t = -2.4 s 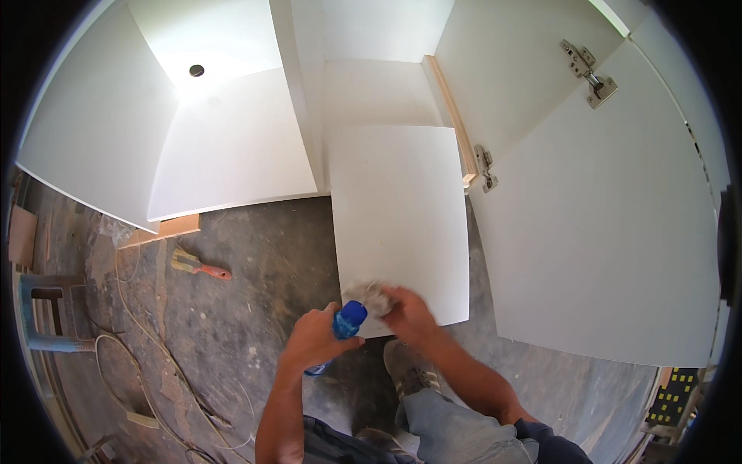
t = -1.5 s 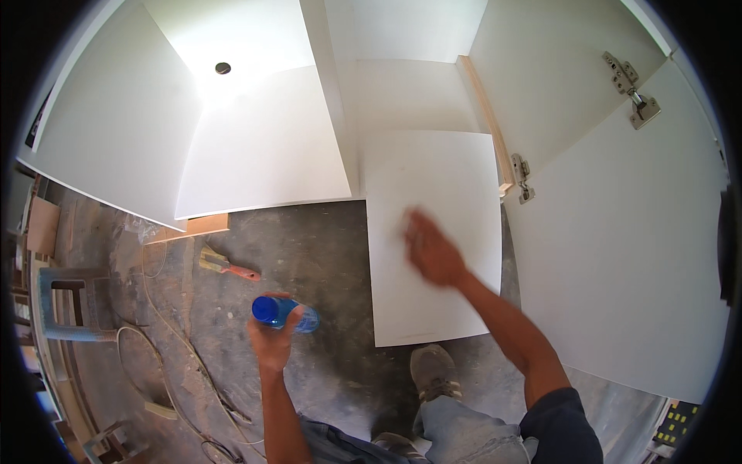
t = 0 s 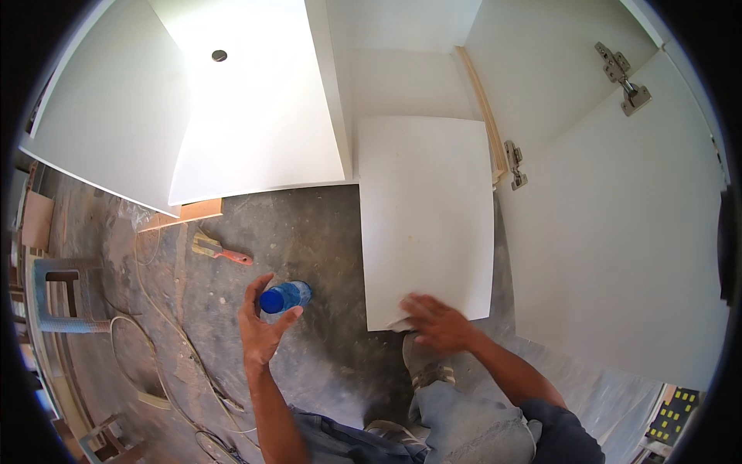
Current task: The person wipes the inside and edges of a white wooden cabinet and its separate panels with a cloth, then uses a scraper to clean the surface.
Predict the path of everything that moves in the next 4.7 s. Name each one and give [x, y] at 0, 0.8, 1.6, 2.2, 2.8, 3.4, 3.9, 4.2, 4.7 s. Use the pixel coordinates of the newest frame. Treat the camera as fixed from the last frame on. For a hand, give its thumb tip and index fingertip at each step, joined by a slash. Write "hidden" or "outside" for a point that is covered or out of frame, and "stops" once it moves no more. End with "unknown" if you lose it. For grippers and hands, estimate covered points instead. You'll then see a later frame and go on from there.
crumpled white cloth: [405, 322] [465, 303] [382, 321] [406, 323] [436, 316] [401, 323] [389, 320] [447, 313] [416, 321]
left hand: [299, 311]/[270, 279] [265, 299]/[235, 263] [250, 291]/[237, 261] [237, 289]/[222, 263] [233, 290]/[220, 265] [233, 292]/[220, 266] [236, 282]/[229, 257] [228, 286]/[221, 262] [227, 281]/[224, 259]
right hand: [418, 334]/[409, 310] [450, 335]/[462, 301] [396, 349]/[393, 315] [426, 347]/[412, 325] [442, 342]/[432, 321] [414, 345]/[401, 321] [409, 344]/[398, 324] [451, 339]/[439, 322] [426, 343]/[411, 327]

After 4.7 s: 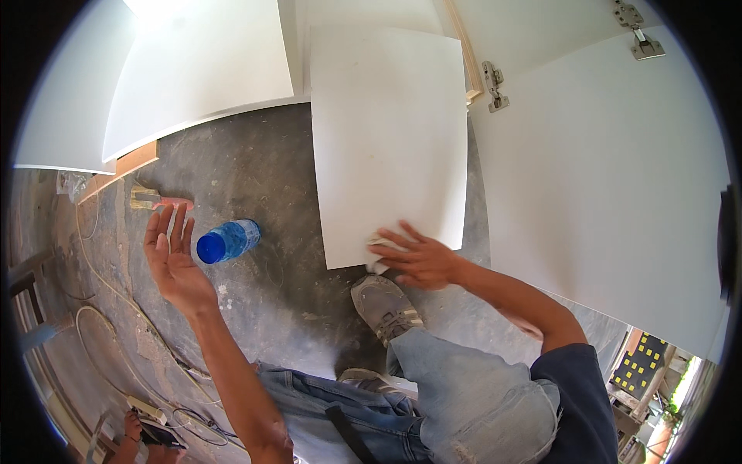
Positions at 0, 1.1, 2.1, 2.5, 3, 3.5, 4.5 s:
crumpled white cloth: [379, 255] [333, 262] [323, 257] [420, 240] [440, 234] [392, 110] [364, 182]
left hand: [159, 237]/[156, 211] [145, 251]/[152, 223] [149, 243]/[161, 212] [139, 252]/[149, 220] [139, 255]/[148, 224] [140, 258]/[147, 230] [147, 253]/[152, 226]
right hand: [392, 279]/[374, 263] [365, 284]/[344, 264] [351, 287]/[334, 262] [408, 274]/[406, 244] [426, 263]/[437, 234] [385, 147]/[393, 113] [368, 209]/[361, 178]

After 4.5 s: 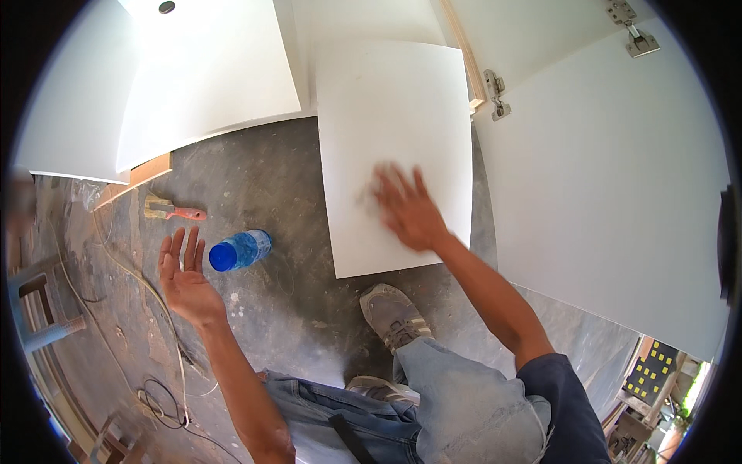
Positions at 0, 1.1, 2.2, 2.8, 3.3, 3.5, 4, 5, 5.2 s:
crumpled white cloth: [376, 193] hidden [322, 188] [330, 243] [334, 103] [327, 198] [334, 145] [443, 65] [458, 166]
left hand: [164, 257]/[169, 232] [169, 258]/[171, 237] [162, 273]/[164, 249] [160, 279]/[159, 257] [171, 276]/[165, 263] [169, 279]/[157, 271] [285, 275]/[254, 256] [362, 281]/[359, 243] [358, 279]/[357, 243]

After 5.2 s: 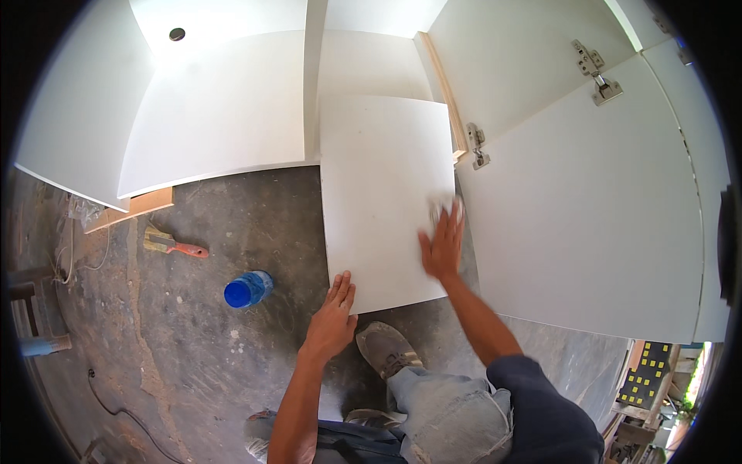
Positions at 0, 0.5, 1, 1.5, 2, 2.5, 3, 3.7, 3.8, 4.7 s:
crumpled white cloth: [443, 212] [438, 269] [433, 289] [451, 282] [460, 284] [431, 284] [388, 296] [441, 279] [415, 260] [403, 173]
left hand: [355, 318]/[354, 285] [337, 310]/[349, 287] [322, 300]/[337, 291] [320, 309]/[332, 293] [410, 293]/[421, 252] [337, 290]/[344, 242] [318, 299]/[320, 242] [268, 266]/[265, 210] [261, 253]/[256, 199] [137, 235]/[142, 230]
right hand: [423, 231]/[447, 209] [409, 289]/[428, 262] [403, 323]/[417, 293] [418, 313]/[431, 292] [414, 299]/[444, 287] [390, 306]/[420, 288] [373, 325]/[394, 293] [405, 298]/[427, 273] [382, 291]/[403, 261] [383, 214]/[394, 184]

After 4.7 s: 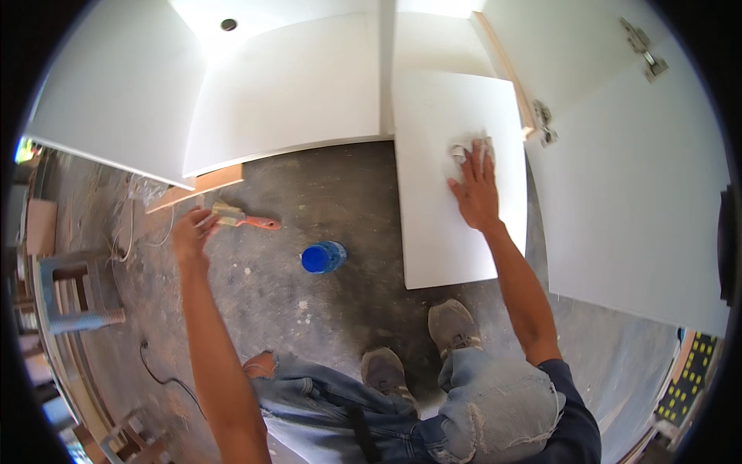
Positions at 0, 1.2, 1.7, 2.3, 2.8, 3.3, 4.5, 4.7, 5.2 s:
crumpled white cloth: [471, 151] [465, 250] stops
metal scraper blade: hidden hidden hidden [384, 264] [491, 130] [431, 92] [432, 84] [430, 84] [423, 86]
left hand: [199, 212]/[204, 208] [219, 215]/[217, 226] [230, 219]/[223, 219] [379, 271]/[353, 226] [387, 252]/[382, 242] [404, 268]/[396, 254] [414, 276]/[403, 257] stops
right hand: [450, 192]/[461, 162] [467, 240]/[464, 235] [465, 248]/[462, 248] [402, 267]/[392, 261] [492, 137]/[492, 133] [443, 100]/[440, 97] [440, 94]/[434, 92] stops

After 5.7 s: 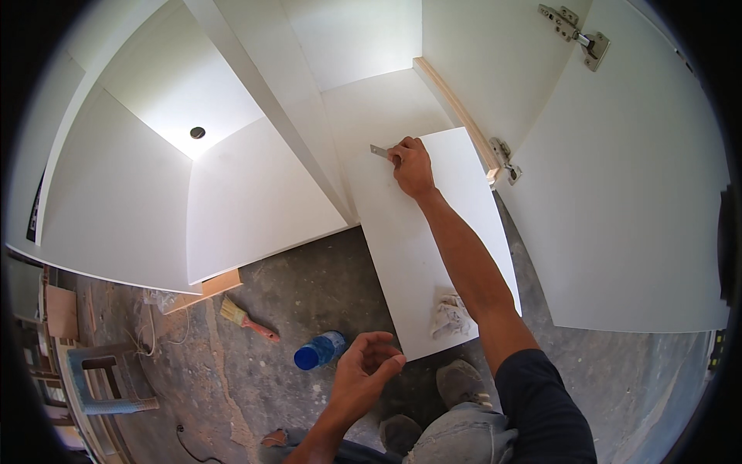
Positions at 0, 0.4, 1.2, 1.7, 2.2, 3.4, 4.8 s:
metal scraper blade: [384, 153] [382, 152] [381, 179] [383, 172] [386, 168] [413, 257] [368, 215]
left hand: [400, 359]/[389, 337] [401, 361]/[389, 338] [400, 366]/[386, 342] [399, 368]/[384, 343] [403, 366]/[388, 341] [406, 374]/[393, 349] [394, 308]/[386, 294]
right hand: [393, 159]/[389, 159] [393, 159]/[388, 159] [397, 178]/[391, 177] [398, 176]/[392, 174] [404, 176]/[398, 175] [437, 254]/[430, 250] [388, 220]/[367, 222]

